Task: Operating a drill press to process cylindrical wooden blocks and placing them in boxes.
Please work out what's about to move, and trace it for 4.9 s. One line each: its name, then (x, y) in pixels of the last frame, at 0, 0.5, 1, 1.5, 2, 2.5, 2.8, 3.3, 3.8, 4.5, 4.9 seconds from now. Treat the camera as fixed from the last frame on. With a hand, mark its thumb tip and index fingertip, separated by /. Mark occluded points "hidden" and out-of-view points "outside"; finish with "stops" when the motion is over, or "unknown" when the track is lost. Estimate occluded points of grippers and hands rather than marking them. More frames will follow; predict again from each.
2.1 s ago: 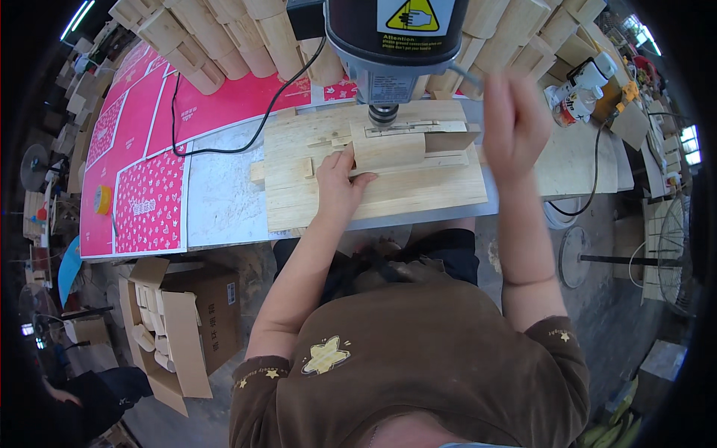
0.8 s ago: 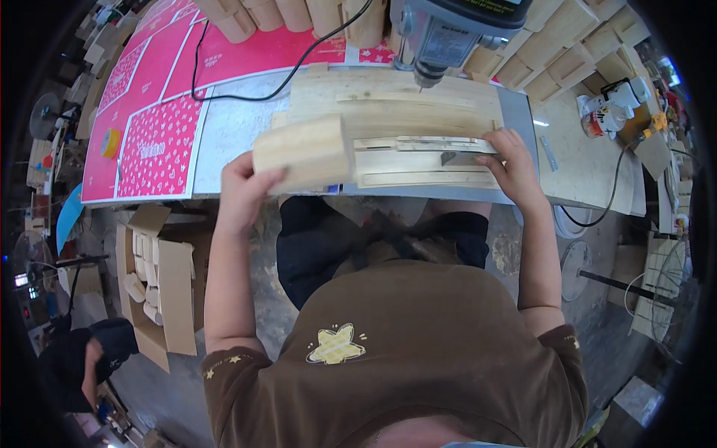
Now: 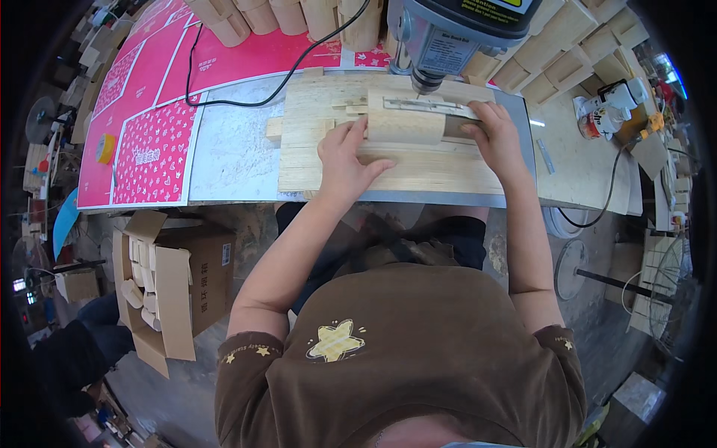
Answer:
grooved cylindrical wooden block: (406, 119) (391, 118) (401, 117) (408, 110) (423, 112) (424, 110) (426, 110) (413, 115) (347, 142) (395, 115) (392, 116)
wooden drilling jig with metal guide: (454, 127) (450, 125) (462, 127) (460, 119) (478, 123) (476, 121) (478, 122) (468, 126) (442, 144) (445, 123) (449, 125)
drill press feed lever with red knob: hidden hidden (510, 79) (531, 49) (517, 63) (504, 80) outside outside outside hidden hidden
left hand: (390, 166)/(369, 122) (373, 152)/(359, 117) (380, 154)/(367, 127) (389, 148)/(377, 108) (404, 147)/(392, 104) (404, 148)/(393, 106) (404, 145)/(395, 106) (389, 143)/(372, 128) (319, 127)/(317, 149) (378, 157)/(359, 119) (374, 151)/(359, 115)
right hand: (468, 129)/(470, 108) (545, 10)/outside (522, 113)/(513, 103) (552, 40)/(543, 31) (538, 74)/(531, 71) (505, 108)/(501, 100) outside (479, 128)/(482, 110) (466, 143)/(472, 125) (453, 128)/(455, 103) (514, 60)/(529, 37)

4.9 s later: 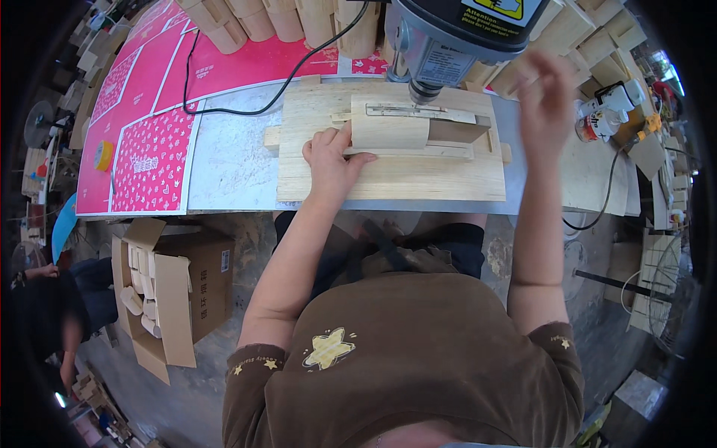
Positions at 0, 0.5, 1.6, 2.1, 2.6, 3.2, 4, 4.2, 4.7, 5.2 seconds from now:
grooved cylindrical wooden block: (390, 124) (391, 125) (420, 124) (420, 126) (391, 153) (146, 255) (146, 295) (137, 305) hidden hidden
wooden drilling jig with metal guide: (447, 132) (448, 131) (468, 134) (470, 133) (452, 153) (455, 161) (477, 164) (480, 164) (449, 183) (439, 190)
drill press feed lever with red knob: hidden (515, 74) (499, 88) hidden hidden hidden hidden hidden hidden hidden
left hand: (372, 159)/(356, 123) (371, 159)/(357, 123) (394, 157)/(382, 123) (397, 156)/(383, 126) (368, 167)/(358, 148) (149, 266)/(157, 250) (156, 289)/(160, 288) (158, 261)/(160, 259) (138, 53)/(130, 54) outside
right hand: (512, 68)/(527, 44) (531, 90)/(529, 94) (493, 118)/(491, 125) outside (480, 153)/(480, 137) (484, 164)/(481, 147) (499, 171)/(502, 154) (497, 173)/(504, 154) (484, 196)/(487, 184) (474, 202)/(476, 188)

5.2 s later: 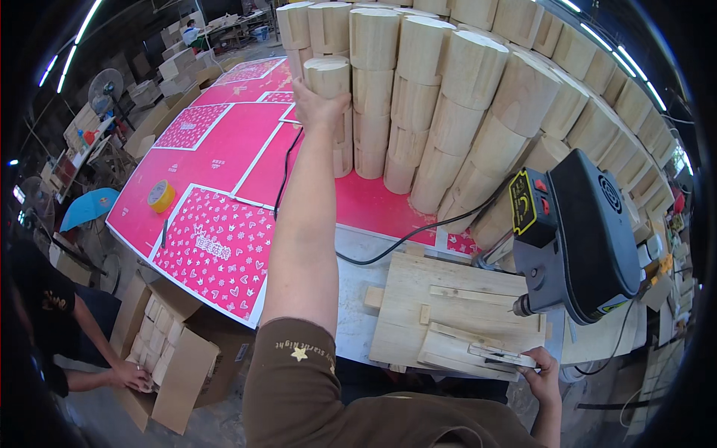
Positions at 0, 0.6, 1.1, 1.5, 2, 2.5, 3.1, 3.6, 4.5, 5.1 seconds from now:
grooved cylindrical wooden block: (327, 81) (423, 327) (452, 345) (485, 346) (471, 305) (468, 305) (469, 306) (489, 308) (490, 308) (442, 349)
wooden drilling jig with metal guide: (493, 360) (495, 349) (505, 341) (510, 342) (509, 315) (509, 315) (511, 315) (527, 317) (529, 318) (503, 349)
drill press feed lever with red knob: hidden hidden hidden hidden hidden hidden (572, 305) (588, 294) hidden hidden
left hand: (344, 96)/(298, 81) (396, 345)/(415, 296) (429, 361)/(459, 323) (461, 363)/(484, 326) (450, 330)/(445, 300) (446, 329)/(445, 304) (446, 330)/(445, 305) (466, 332)/(465, 304) (468, 331)/(466, 307) (427, 334)/(411, 343)
right hand: (518, 370)/(522, 360) (525, 354)/(528, 338) (527, 339)/(528, 327) (520, 342)/(522, 329) (518, 313)/(524, 298) (624, 235)/(612, 232) (567, 328)/(566, 321) (598, 298)/(594, 304) (565, 284)/(568, 272) (528, 346)/(532, 333)

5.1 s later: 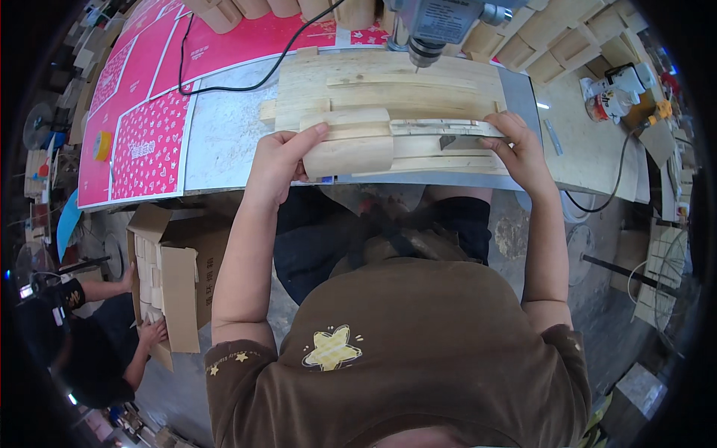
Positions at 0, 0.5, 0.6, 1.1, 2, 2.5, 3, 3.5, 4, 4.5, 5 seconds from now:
grooved cylindrical wooden block: (347, 142) (408, 99) (400, 93) (390, 94) (419, 95) (420, 97) (420, 95) (317, 142) (384, 144) (393, 91) (391, 93)
wooden drilling jig with metal guide: (450, 144) (463, 110) (456, 101) (454, 102) (477, 104) (469, 105) (479, 104) (454, 145) (448, 150) (448, 99) (455, 101)
drill press feed lever with red knob: hidden hidden hidden hidden hidden (500, 53) outside hidden hidden hidden hidden
left hand: (321, 126)/(316, 147) (388, 143)/(365, 103) (381, 139)/(360, 97) (369, 131)/(358, 97) (393, 129)/(383, 95) (396, 129)/(386, 97) (399, 126)/(387, 100) (304, 160)/(294, 151) (359, 135)/(349, 148) (377, 130)/(354, 91) (371, 131)/(357, 94)
right hand: (486, 141)/(486, 122) (477, 111)/(478, 88) (471, 103)/(472, 79) unknown

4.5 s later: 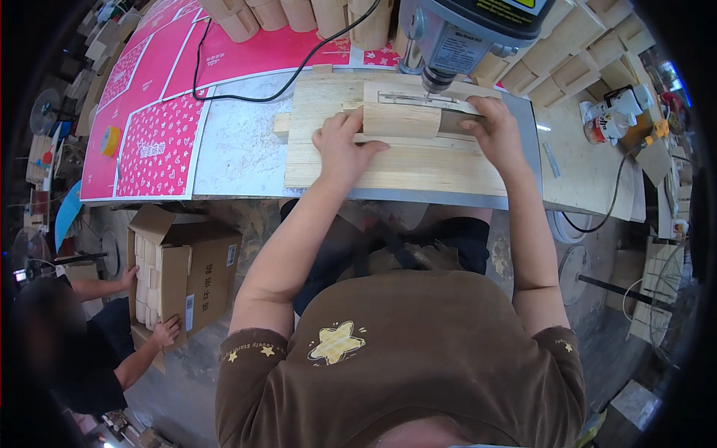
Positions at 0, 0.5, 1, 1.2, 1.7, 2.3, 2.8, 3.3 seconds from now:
grooved cylindrical wooden block: (402, 112) (400, 114) (399, 115) (399, 114) (428, 117) (430, 114) (432, 118) (171, 251)
wooden drilling jig with metal guide: (454, 122) (460, 124) (458, 125) (458, 125) (481, 128) (485, 127) (483, 132) (479, 172)
drill press feed lever with red knob: hidden hidden (506, 82) (520, 76) (539, 56) (548, 38) hidden hidden
left hand: (385, 149)/(365, 111) (380, 150)/(368, 114) (378, 150)/(368, 116) (379, 150)/(370, 116) (404, 150)/(394, 112) (411, 151)/(398, 116) (421, 151)/(401, 125) (173, 265)/(177, 256)
right hand: (470, 122)/(472, 100) outside (482, 117)/(484, 110) (523, 103)/(522, 99) (561, 49)/(550, 56) (555, 20)/(555, 19) (504, 128)/(497, 112) (501, 174)/(502, 148)

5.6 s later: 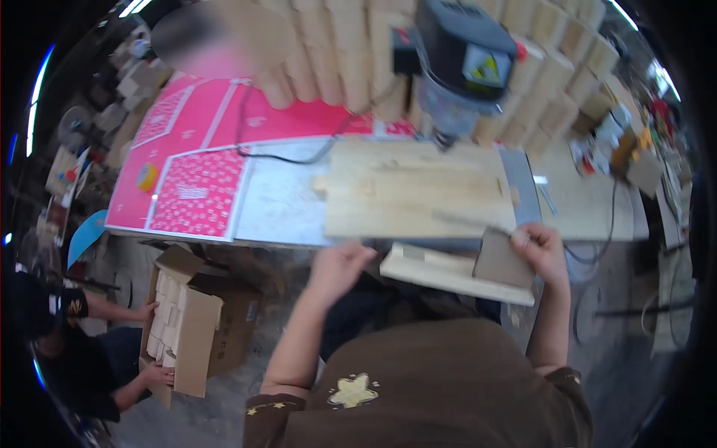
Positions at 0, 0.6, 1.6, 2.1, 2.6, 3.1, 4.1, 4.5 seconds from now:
grooved cylindrical wooden block: hidden hidden (269, 66) (319, 170) (396, 222) (397, 215) (419, 179) (417, 181)
wooden drilling jig with metal guide: (491, 267) (507, 273) (475, 240) (463, 231) (459, 220) (462, 219) (464, 182) (466, 184)
left hand: (372, 255)/(366, 261) (406, 232)/(406, 206) (281, 79)/(257, 74) (304, 168)/(297, 158) (386, 209)/(380, 200) (372, 180)/(375, 190) (402, 210)/(391, 177) (401, 209)/(388, 178)
right hand: (509, 246)/(509, 243) (532, 248)/(527, 246) (505, 246)/(507, 232) (503, 236)/(499, 220) (487, 212)/(484, 198) (486, 213)/(483, 199) (471, 180)/(473, 163) (518, 37)/(511, 44)

